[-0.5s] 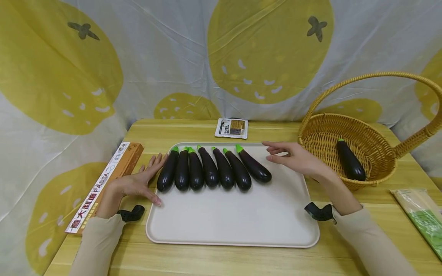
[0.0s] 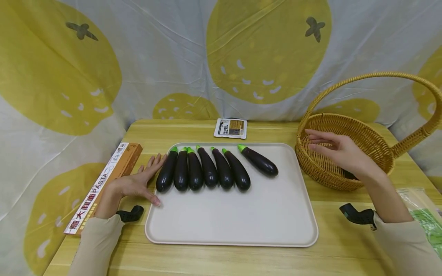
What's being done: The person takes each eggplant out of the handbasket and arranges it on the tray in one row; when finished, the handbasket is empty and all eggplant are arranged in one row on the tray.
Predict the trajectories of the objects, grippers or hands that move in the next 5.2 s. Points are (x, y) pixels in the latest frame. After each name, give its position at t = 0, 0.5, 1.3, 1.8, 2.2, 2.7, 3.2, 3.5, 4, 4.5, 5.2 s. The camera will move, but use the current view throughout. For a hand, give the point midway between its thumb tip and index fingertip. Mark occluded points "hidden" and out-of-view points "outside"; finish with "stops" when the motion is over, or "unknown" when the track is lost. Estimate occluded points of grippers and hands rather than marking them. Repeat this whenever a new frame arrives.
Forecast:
dark purple eggplant with green stem: (349, 173) (349, 173) (349, 160) (346, 159) (342, 153) (334, 153) (288, 146) (274, 139) (271, 143) (269, 144) (262, 163)
right hand: (305, 140) (337, 139) (343, 148) (341, 150) (335, 143) (331, 144) (283, 139) (265, 134) (262, 139) (261, 141) (254, 157)

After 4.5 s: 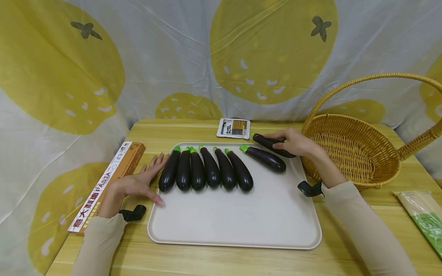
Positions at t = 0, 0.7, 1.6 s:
dark purple eggplant with green stem: (274, 146) (267, 164) (267, 167)
right hand: (264, 141) (257, 157) (259, 160)

